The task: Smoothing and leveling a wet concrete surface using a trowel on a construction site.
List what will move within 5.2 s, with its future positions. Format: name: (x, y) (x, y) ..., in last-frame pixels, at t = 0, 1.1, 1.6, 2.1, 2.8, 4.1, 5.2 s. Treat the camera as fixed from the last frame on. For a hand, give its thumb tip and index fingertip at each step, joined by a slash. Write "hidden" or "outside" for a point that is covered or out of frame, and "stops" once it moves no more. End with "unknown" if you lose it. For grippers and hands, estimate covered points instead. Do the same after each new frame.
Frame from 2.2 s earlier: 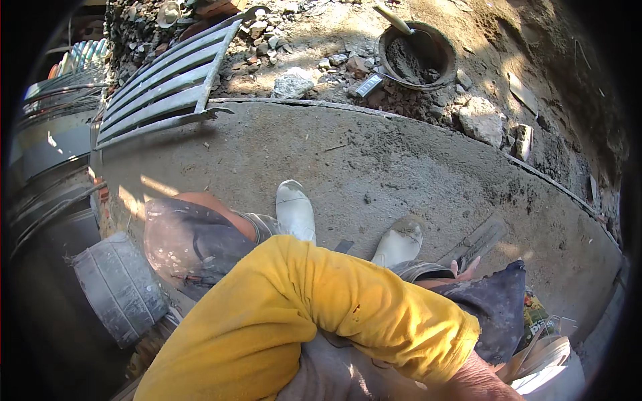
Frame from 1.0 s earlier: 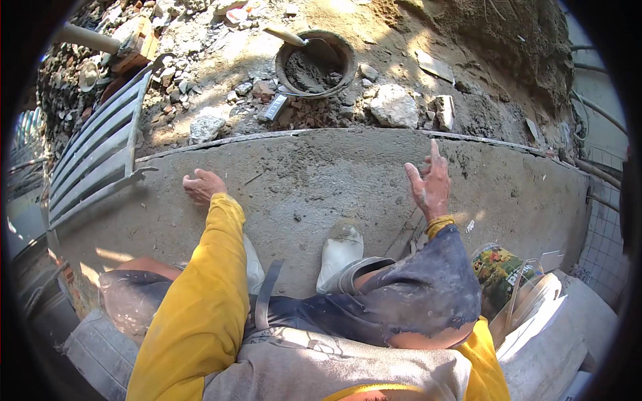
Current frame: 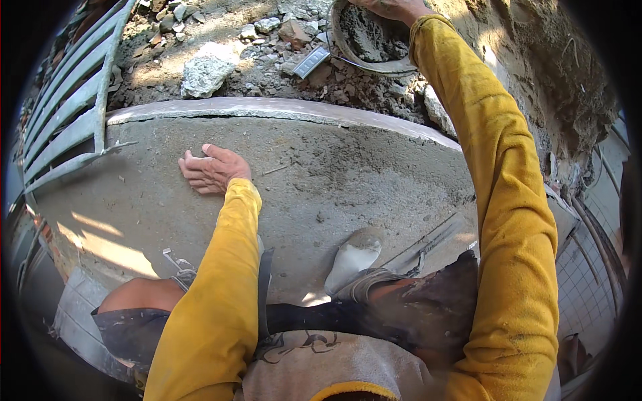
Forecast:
wooden-handled trowel: hidden (469, 220) (448, 223) (429, 206) (433, 179) (492, 198) (472, 183)
left hand: (206, 146)/(186, 154) (196, 133)/(176, 141) (177, 127)/(175, 111) (134, 239)/(141, 203) (135, 257)/(155, 218) (275, 267)/(280, 319) (317, 111)/(287, 113)
right hand: outside (512, 248)/(507, 234) (463, 263)/(463, 251) (417, 249)/(412, 226) (424, 203)/(427, 202) (474, 194)/(470, 196) (467, 193)/(462, 207)

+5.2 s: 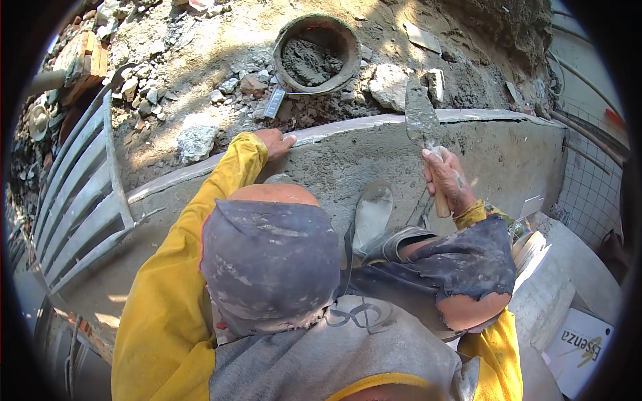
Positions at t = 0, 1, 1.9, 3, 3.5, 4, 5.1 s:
wooden-handled trowel: (427, 140) (380, 158) (390, 148) (481, 149) (414, 119) (368, 147) (415, 137)
left hand: (295, 138)/(272, 148) (260, 140)/(252, 151) (221, 146)/(224, 154) (236, 149)/(236, 151) (241, 149)/(242, 150) (244, 146)/(241, 152) (236, 145)/(226, 158)
right hand: (425, 149)/(429, 161) (395, 169)/(397, 168) (405, 160)/(407, 161) (469, 153)/(467, 156) (415, 149)/(420, 138) (387, 163)/(388, 151) (425, 163)/(427, 158)

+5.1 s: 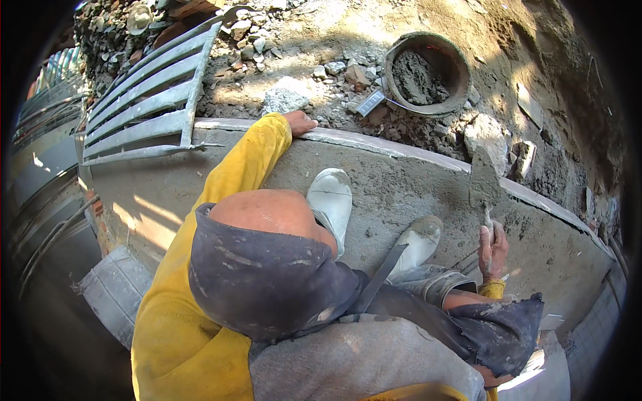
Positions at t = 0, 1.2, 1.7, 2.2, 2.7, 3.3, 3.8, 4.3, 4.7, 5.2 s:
wooden-handled trowel: (485, 198) (473, 198) (443, 202) (468, 210) (481, 228) (475, 230) (475, 230) hidden hidden hidden
left hand: (318, 124)/(304, 132) (327, 132)/(310, 133) (326, 132)/(315, 132) (330, 130)/(314, 131) (309, 129)/(311, 128) (299, 126)/(302, 124) (302, 126)/(303, 126) (298, 129)/(299, 132) (309, 127)/(309, 127) (369, 114)/(360, 103)
right hand: (483, 228)/(486, 224) (471, 224)/(477, 220) (452, 226)/(459, 219) (472, 230)/(477, 227) (474, 242)/(478, 246) (501, 207)/(505, 200) (411, 145)/(416, 144) (394, 146)/(401, 147) (394, 147)/(399, 151) (392, 147)/(397, 150)

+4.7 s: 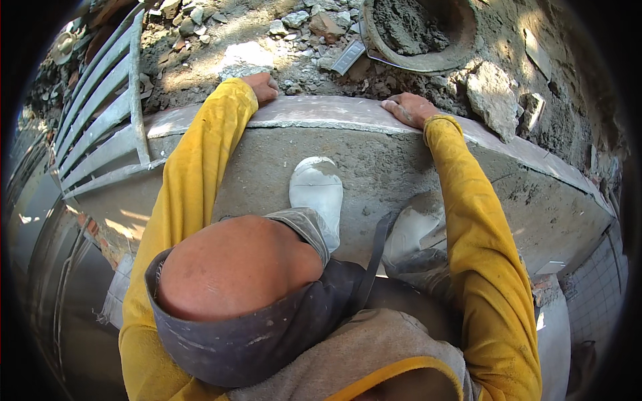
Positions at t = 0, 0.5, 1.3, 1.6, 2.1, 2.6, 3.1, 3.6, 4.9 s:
small metal channel piece: (348, 57) (344, 50) (236, 75) (242, 81) (263, 76) (303, 89) stops
white concrete chunk: (246, 60) (246, 60) (246, 60) (246, 60) (246, 60) (246, 60) (260, 53) (246, 68) (246, 67)
left hand: (275, 94)/(277, 93) (346, 66)/(333, 54) (241, 81)/(231, 58) (244, 84)/(234, 63) (257, 86)/(257, 68) (287, 38)/(288, 22) (266, 50)/(261, 40) (237, 87)/(243, 75) (244, 89)/(244, 79)

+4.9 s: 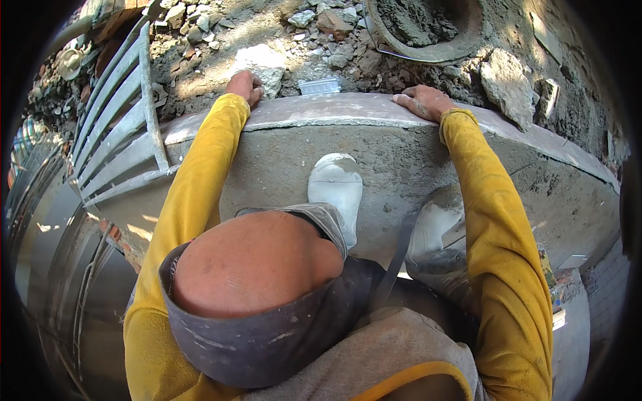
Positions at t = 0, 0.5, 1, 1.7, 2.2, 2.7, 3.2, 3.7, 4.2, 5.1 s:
wooden-handled trowel: hidden (501, 200) (501, 200) (503, 168) (476, 165) (536, 215) (534, 211) (533, 215) (534, 193) (514, 184)
left hand: (261, 90)/(260, 81) (256, 86)/(251, 75) (289, 90)/(284, 78) (161, 314)/(119, 222) (330, 319)/(368, 277) (322, 305)/(347, 266) (315, 299)/(336, 263) (313, 297)/(338, 259) (360, 336)/(395, 302) (346, 327)/(381, 298)
right hand: (394, 98)/(403, 98) (466, 104)/(466, 86) (492, 208)/(495, 218) (495, 179)/(498, 179) (476, 181)/(480, 175) (531, 209)/(525, 212) (509, 225)/(513, 228) (519, 218)/(521, 220) (509, 206)/(520, 203) (493, 208)/(504, 203)

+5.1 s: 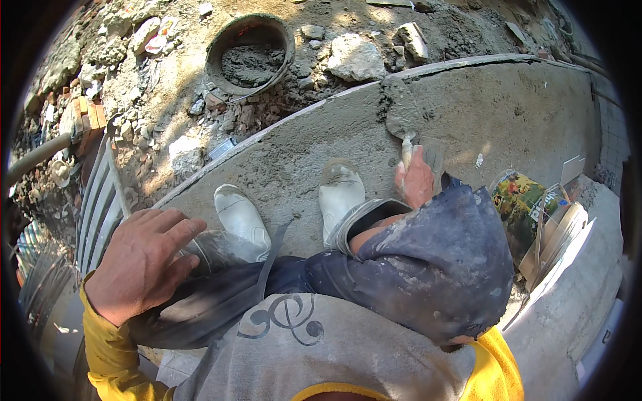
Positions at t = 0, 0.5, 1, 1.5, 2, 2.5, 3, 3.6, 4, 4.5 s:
wooden-handled trowel: (405, 126) (402, 134) (389, 131) (381, 127) (358, 132) (367, 138) (410, 139) (375, 144) (384, 129) (409, 113)
left hand: (188, 264)/(196, 228) (187, 263)/(196, 222) (184, 254)/(194, 212) (187, 250)/(198, 211) (191, 250)/(201, 211) (189, 253)/(199, 211) (190, 254)/(199, 217) (190, 254)/(200, 214) stops
right hand: (406, 163)/(418, 152) (398, 173)/(413, 156) (391, 161)/(404, 157) (383, 157)/(392, 158) (373, 160)/(384, 156) (373, 166)/(382, 162) (396, 167)/(409, 165) (383, 172)/(396, 163) (387, 156)/(396, 154) (404, 139)/(413, 139)

